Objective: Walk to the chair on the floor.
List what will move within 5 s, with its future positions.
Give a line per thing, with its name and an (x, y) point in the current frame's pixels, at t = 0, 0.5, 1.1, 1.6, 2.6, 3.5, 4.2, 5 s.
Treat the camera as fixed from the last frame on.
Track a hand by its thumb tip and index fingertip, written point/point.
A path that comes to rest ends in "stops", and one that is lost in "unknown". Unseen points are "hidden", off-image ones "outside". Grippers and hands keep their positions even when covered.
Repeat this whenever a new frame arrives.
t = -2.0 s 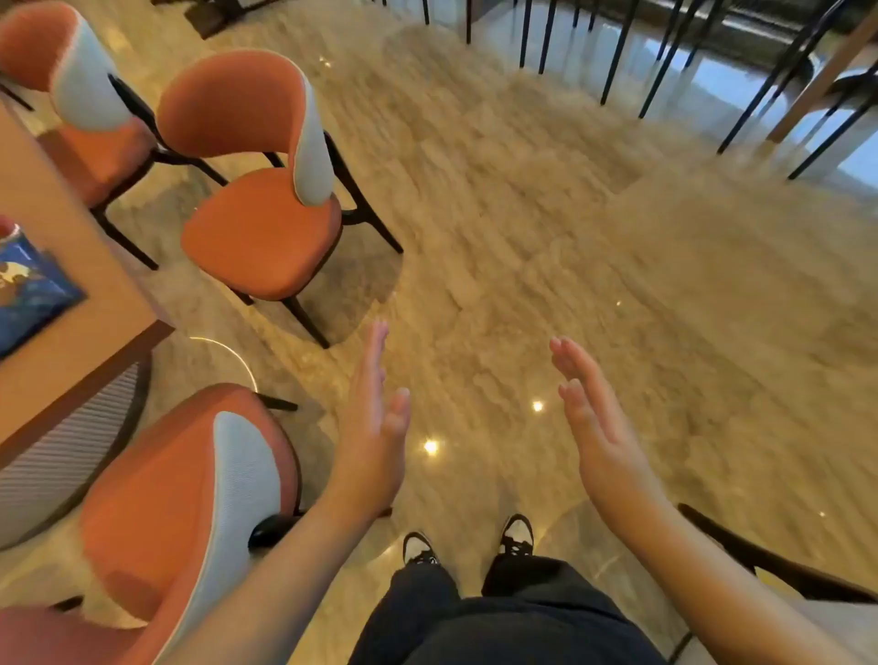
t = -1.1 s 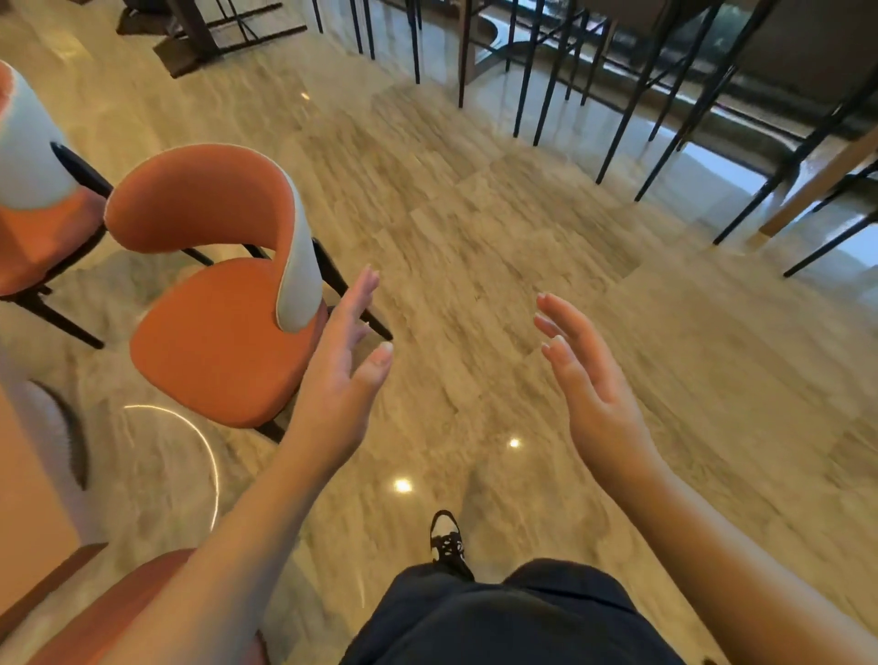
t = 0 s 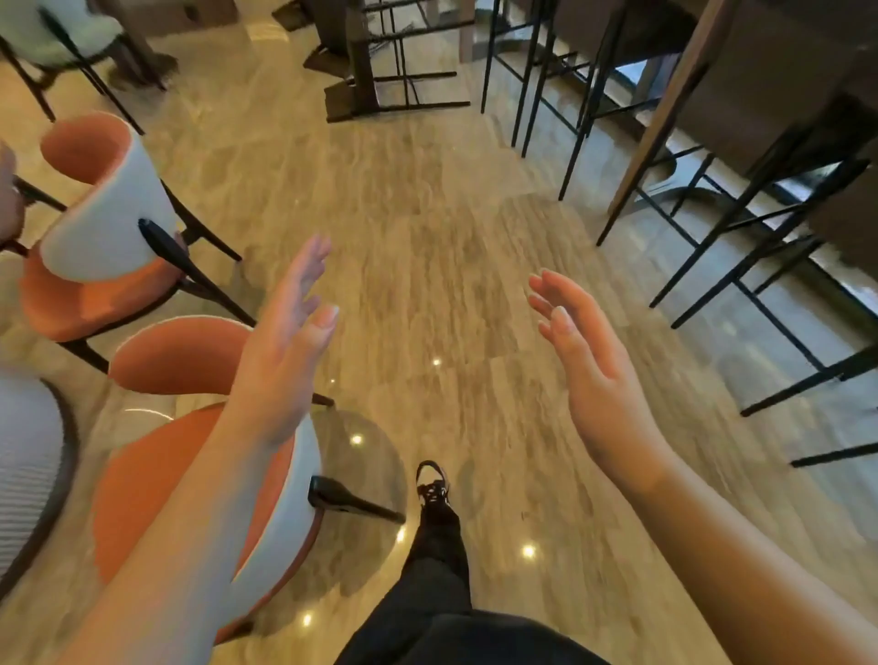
left hand: (335, 305)/(324, 233) (335, 67)/(330, 37) outside outside outside outside outside outside
right hand: (555, 310)/(538, 273) (449, 61)/(442, 56) outside outside outside outside outside outside

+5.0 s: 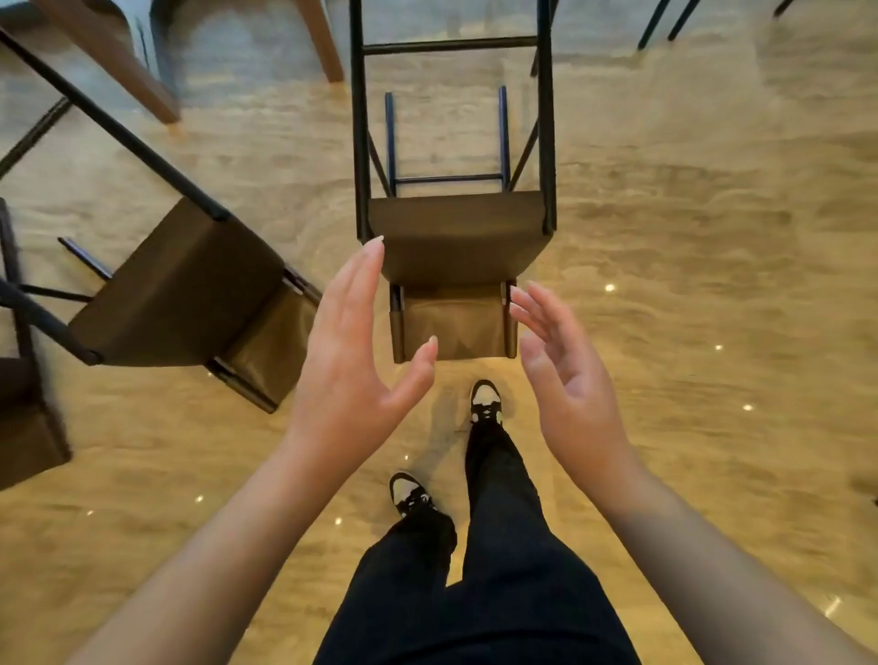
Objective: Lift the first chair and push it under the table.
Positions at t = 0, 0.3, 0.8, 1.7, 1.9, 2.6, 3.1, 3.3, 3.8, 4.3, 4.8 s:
brown bar stool with black legs: (457, 236) (457, 236) (457, 236) (457, 237) (459, 229) (469, 2) outside outside outside outside outside
left hand: (434, 340)/(378, 244) (448, 294)/(424, 243) (437, 330)/(446, 309) (437, 358)/(447, 331) (438, 354)/(453, 327) (424, 201)/(462, 172) outside outside outside outside outside
right hand: (522, 335)/(524, 286) (474, 298)/(475, 273) (470, 351)/(467, 323) (470, 355)/(461, 332) (477, 351)/(467, 327) (507, 194)/(486, 164) outside outside outside outside outside

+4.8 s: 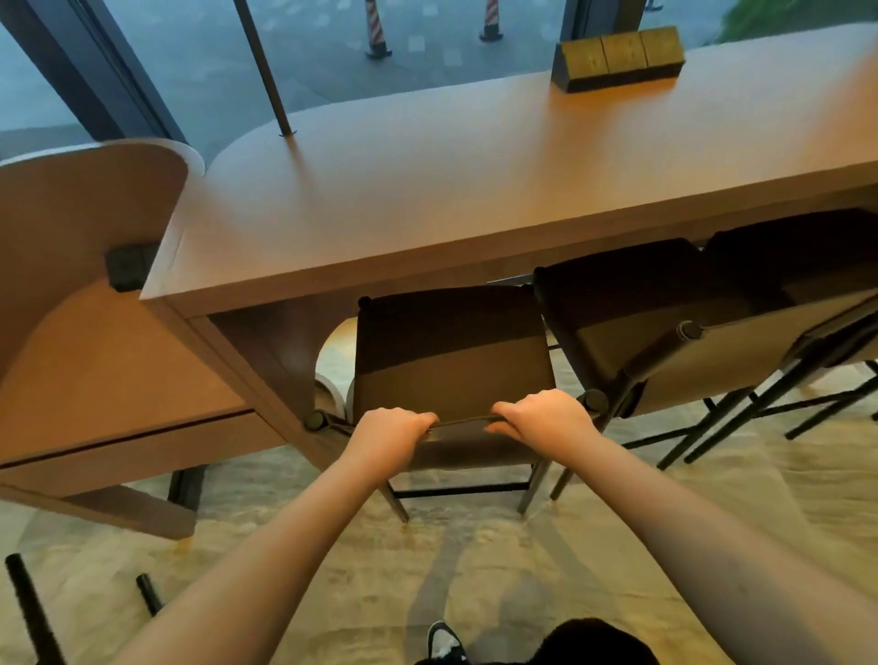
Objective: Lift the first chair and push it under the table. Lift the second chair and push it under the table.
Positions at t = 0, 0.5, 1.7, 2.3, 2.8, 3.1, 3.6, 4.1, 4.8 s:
left hand: (406, 434)/(433, 410) (434, 410)/(432, 386) (375, 415)/(367, 422) (415, 413)/(390, 386) (436, 446)/(382, 391) (319, 641)/(245, 545) unknown
right hand: (486, 423)/(495, 406) (481, 396)/(492, 381) (554, 382)/(567, 371) (547, 387)/(547, 351) (514, 388)/(485, 355) (454, 506)/(398, 449) unknown

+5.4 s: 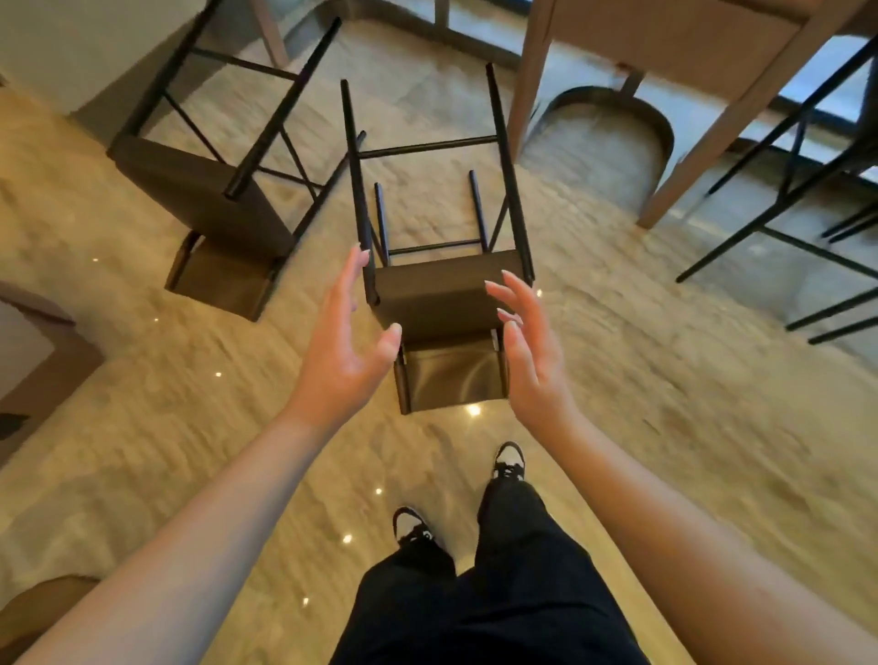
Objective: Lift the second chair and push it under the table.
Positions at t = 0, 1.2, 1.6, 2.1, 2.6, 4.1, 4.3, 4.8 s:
brown bar stool with black legs: (446, 295) (443, 294) (442, 294) (439, 284) (437, 189) outside outside outside
left hand: (398, 320)/(360, 247) (443, 411)/(434, 373) (443, 407)/(432, 376) (439, 415)/(443, 375) (418, 348)/(436, 313) outside outside outside
right hand: (505, 318)/(502, 275) (460, 408)/(459, 374) (463, 404)/(461, 374) (467, 396)/(454, 368) (465, 325)/(451, 307) outside outside outside

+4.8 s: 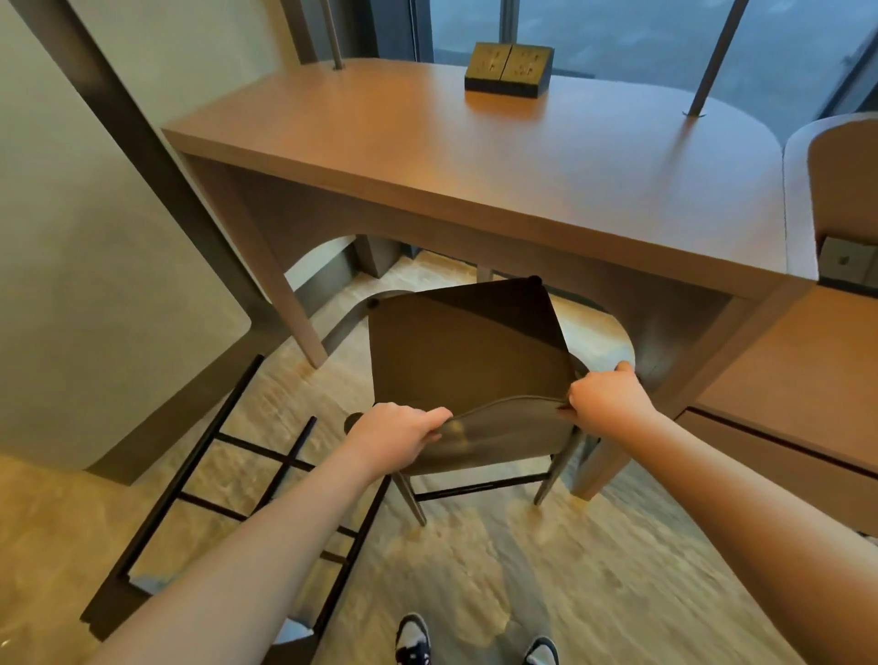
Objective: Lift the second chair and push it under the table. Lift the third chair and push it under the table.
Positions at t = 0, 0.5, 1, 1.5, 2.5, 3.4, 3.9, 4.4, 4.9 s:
brown bar stool with black legs: (469, 370) (475, 361) (473, 369) (499, 371) (512, 361) (516, 353) (520, 331) stops
left hand: (438, 425)/(443, 412) (426, 384)/(435, 370) (386, 399)/(384, 397) (390, 376)/(391, 378) (393, 333)/(396, 332) (399, 335)/(414, 310) (361, 385)/(372, 337) (163, 623)/(178, 561) outside
right hand: (559, 404)/(589, 413) (543, 369)/(565, 373) (603, 362)/(600, 372) (621, 395)/(614, 395) (589, 389)/(588, 386) (532, 381)/(547, 358) (420, 411)/(447, 359) (260, 640)/(283, 557) outside

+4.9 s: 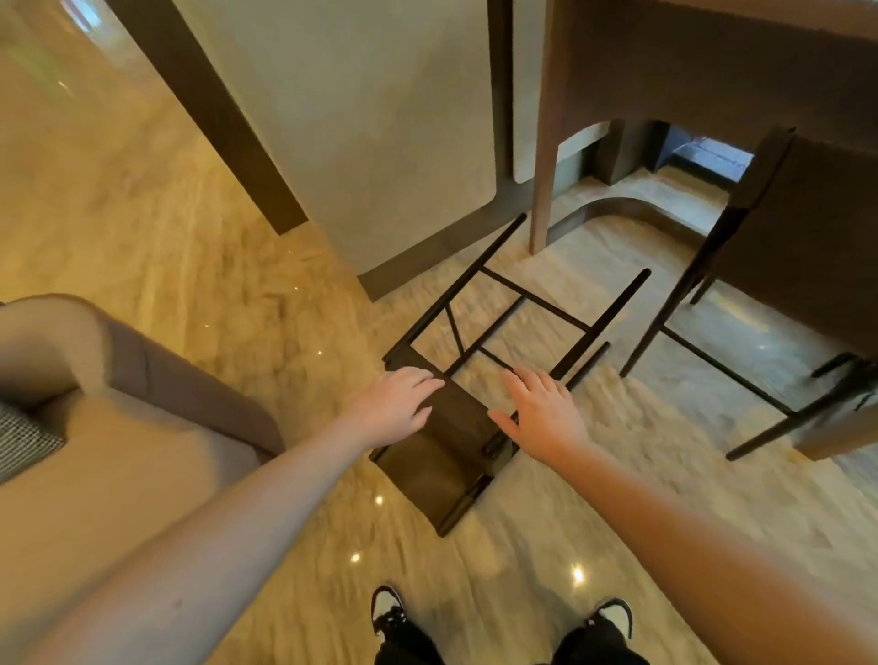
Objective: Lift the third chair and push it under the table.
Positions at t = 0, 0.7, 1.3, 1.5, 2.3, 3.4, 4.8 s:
brown bar stool with black legs: (450, 415) (450, 415) (450, 415) (450, 415) (450, 415) (459, 396) (528, 200)
left hand: (430, 404)/(441, 375) (292, 423)/(309, 414) (326, 437)/(347, 424) (317, 449)/(338, 440) (394, 476)/(406, 449) (399, 483)/(417, 466) (448, 276)/(475, 268)
right hand: (491, 409)/(502, 369) (377, 461)/(395, 437) (366, 469)/(383, 456) (367, 495)/(385, 485) (412, 508)/(421, 486) (408, 492)/(416, 470) (488, 287)/(494, 289)

